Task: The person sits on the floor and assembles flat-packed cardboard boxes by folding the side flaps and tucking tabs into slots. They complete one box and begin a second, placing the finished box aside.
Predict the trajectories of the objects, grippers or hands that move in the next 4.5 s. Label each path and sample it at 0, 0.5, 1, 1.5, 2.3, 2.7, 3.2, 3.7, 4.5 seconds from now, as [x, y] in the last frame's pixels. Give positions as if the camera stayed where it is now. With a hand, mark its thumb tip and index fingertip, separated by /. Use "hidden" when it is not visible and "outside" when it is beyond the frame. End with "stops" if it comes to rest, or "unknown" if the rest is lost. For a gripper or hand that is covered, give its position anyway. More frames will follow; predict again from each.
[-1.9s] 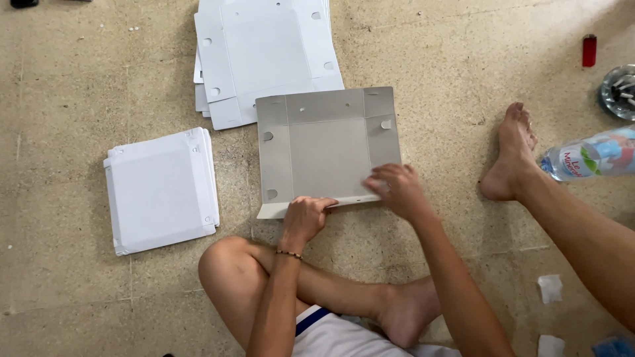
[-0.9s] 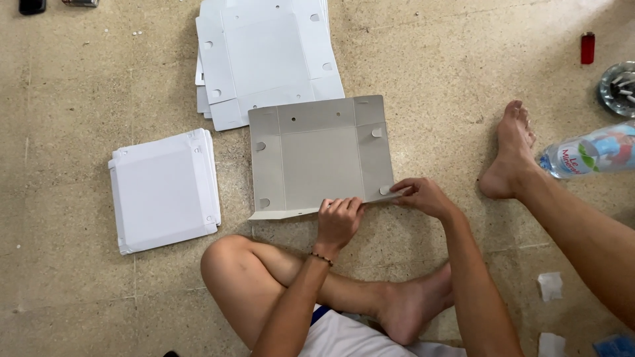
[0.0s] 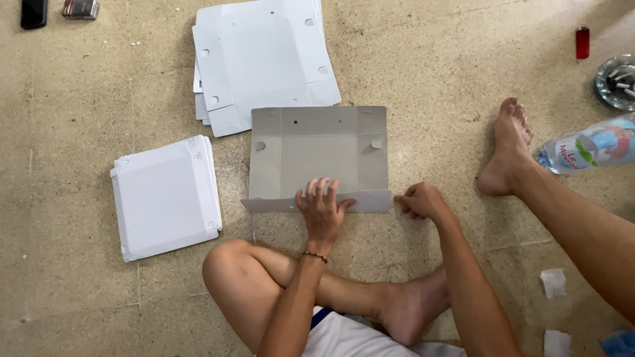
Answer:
grey and white cardboard box blank: [319, 164] [333, 166] [341, 159] [348, 163] [352, 166] [353, 165] [357, 165] [369, 174] [359, 180]
left hand: [355, 199]/[337, 182] [346, 197]/[323, 177] [328, 192]/[293, 186] [311, 202]/[290, 199] [309, 198]/[295, 197] [362, 212]/[355, 185] [371, 231]/[364, 201] [342, 210]/[329, 185] [327, 214]/[334, 184]
right hand: [400, 201]/[405, 205] [378, 201]/[385, 193] [401, 195]/[409, 189] [409, 187]/[418, 187] [396, 190]/[408, 188] [390, 185]/[407, 173] [359, 207]/[358, 185] [338, 210]/[339, 197] [399, 168]/[402, 167]

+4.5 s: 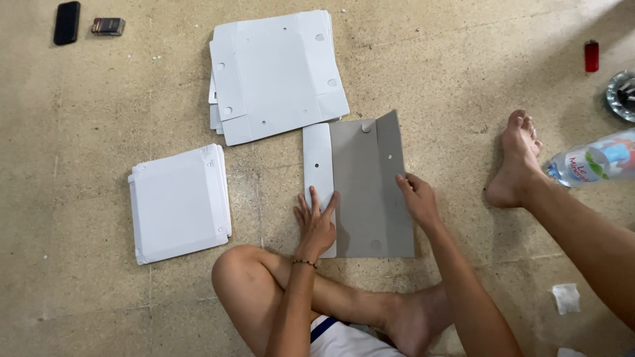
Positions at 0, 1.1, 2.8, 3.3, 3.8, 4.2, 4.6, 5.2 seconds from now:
grey and white cardboard box blank: [358, 188] [345, 190] [334, 211] [334, 211] [334, 211] [342, 186] [342, 167] [335, 178]
left hand: [328, 222]/[335, 194] [376, 242]/[340, 192] unknown
right hand: [397, 177]/[402, 176] [350, 178]/[359, 156] [534, 218]/[559, 210] outside [368, 260]/[383, 232] [381, 224]/[384, 203] [383, 197]/[396, 170] [390, 201]/[398, 176]

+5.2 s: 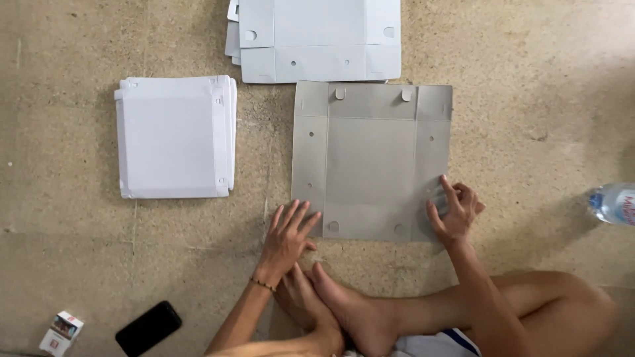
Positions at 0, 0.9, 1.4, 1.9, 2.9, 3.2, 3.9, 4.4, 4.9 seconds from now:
grey and white cardboard box blank: [371, 162] [390, 214] [389, 206] [385, 209] [370, 211] [375, 206] [363, 193] [364, 188] [368, 184]
left hand: [316, 247]/[319, 213] [328, 245]/[323, 238] [347, 264]/[354, 237] [339, 232]/[313, 199] [326, 273]/[315, 261] [329, 260]/[322, 256] [312, 260]/[322, 256] [312, 260]/[324, 259] [316, 256]/[321, 252]
right hand: [425, 202]/[441, 177] [451, 241]/[458, 241] [435, 225]/[462, 213] [436, 221]/[455, 198] [393, 279]/[391, 262] [394, 255]/[401, 251] [379, 228]/[398, 203] [356, 241]/[361, 216] [360, 244]/[365, 216]

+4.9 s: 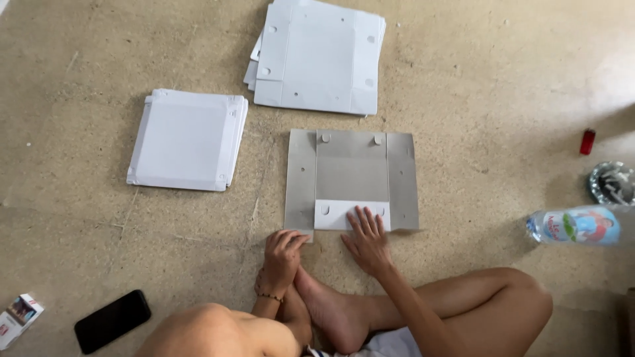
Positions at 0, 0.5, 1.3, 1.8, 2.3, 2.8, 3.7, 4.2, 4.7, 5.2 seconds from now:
grey and white cardboard box blank: [352, 184] [350, 187] [351, 187] [352, 190] [346, 188] [334, 199] [335, 198] [334, 199] [331, 201] [329, 206]
left hand: [304, 239]/[309, 237] [295, 238]/[293, 225] [316, 225]/[322, 222] [315, 237]/[316, 239] [342, 248]/[348, 243] [365, 236]/[366, 219] [364, 237]/[378, 225] [369, 246]/[387, 234] [370, 245]/[386, 240] [372, 250]/[379, 241]
right hand: [343, 236]/[348, 215] [418, 238]/[424, 234] [417, 250]/[405, 248] [406, 246]/[403, 244] [382, 225]/[380, 218] [368, 231]/[371, 230] [390, 255]/[384, 248] [388, 252]/[384, 247] [384, 252]/[382, 253] [377, 255]/[402, 242]

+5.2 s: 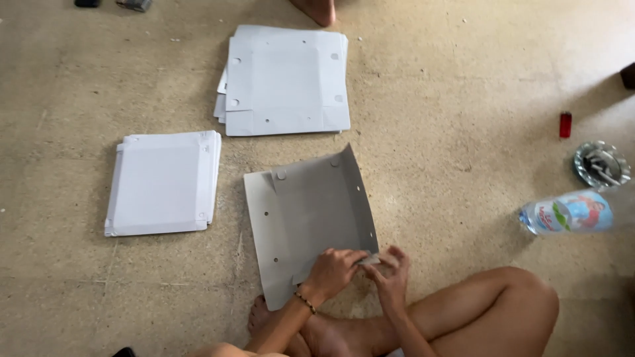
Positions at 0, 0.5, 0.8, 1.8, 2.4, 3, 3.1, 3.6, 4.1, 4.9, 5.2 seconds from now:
grey and white cardboard box blank: [313, 224] [317, 226] [319, 225] [348, 211] [353, 208] [351, 201] [354, 203] [355, 197] stops
left hand: [359, 264]/[365, 254] [355, 270]/[361, 263] [344, 272]/[351, 265] [290, 293]/[318, 279] [314, 272]/[318, 270] [339, 255]/[335, 251] [348, 258]/[345, 254] [352, 254]/[351, 249] [347, 256]/[354, 248] [346, 257]/[354, 248] [346, 259]/[349, 248]
right hand: [367, 266]/[392, 249] [369, 269]/[372, 266] [373, 269]/[376, 266] [337, 280]/[331, 263] [359, 268]/[356, 268] [350, 268]/[346, 268] [350, 269]/[346, 267] [353, 263]/[350, 263] [358, 265]/[353, 266] stops

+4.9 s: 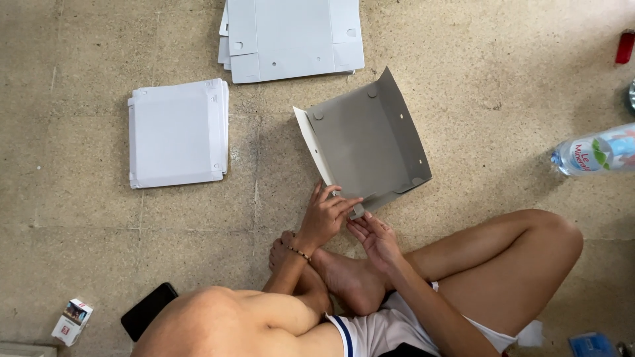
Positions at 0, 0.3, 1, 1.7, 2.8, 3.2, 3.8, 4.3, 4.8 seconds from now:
grey and white cardboard box blank: [363, 145] [362, 145] [363, 147] [364, 145] [360, 152] [350, 157] [329, 155] [325, 168] [332, 172]
left hand: [353, 209]/[362, 199] [353, 211]/[357, 200] [353, 210]/[358, 204] [356, 210]/[358, 207] [354, 216]/[355, 211] [312, 204]/[315, 209] [312, 208]/[318, 209] [338, 229]/[335, 224] [339, 220]/[335, 220]
right hand: [369, 215]/[361, 216] [370, 215]/[362, 217] [367, 217]/[360, 219] [366, 210]/[367, 220] [371, 222]/[357, 222] [416, 202]/[411, 200] [399, 208]/[401, 186] [375, 215]/[376, 211] [360, 221]/[362, 229]

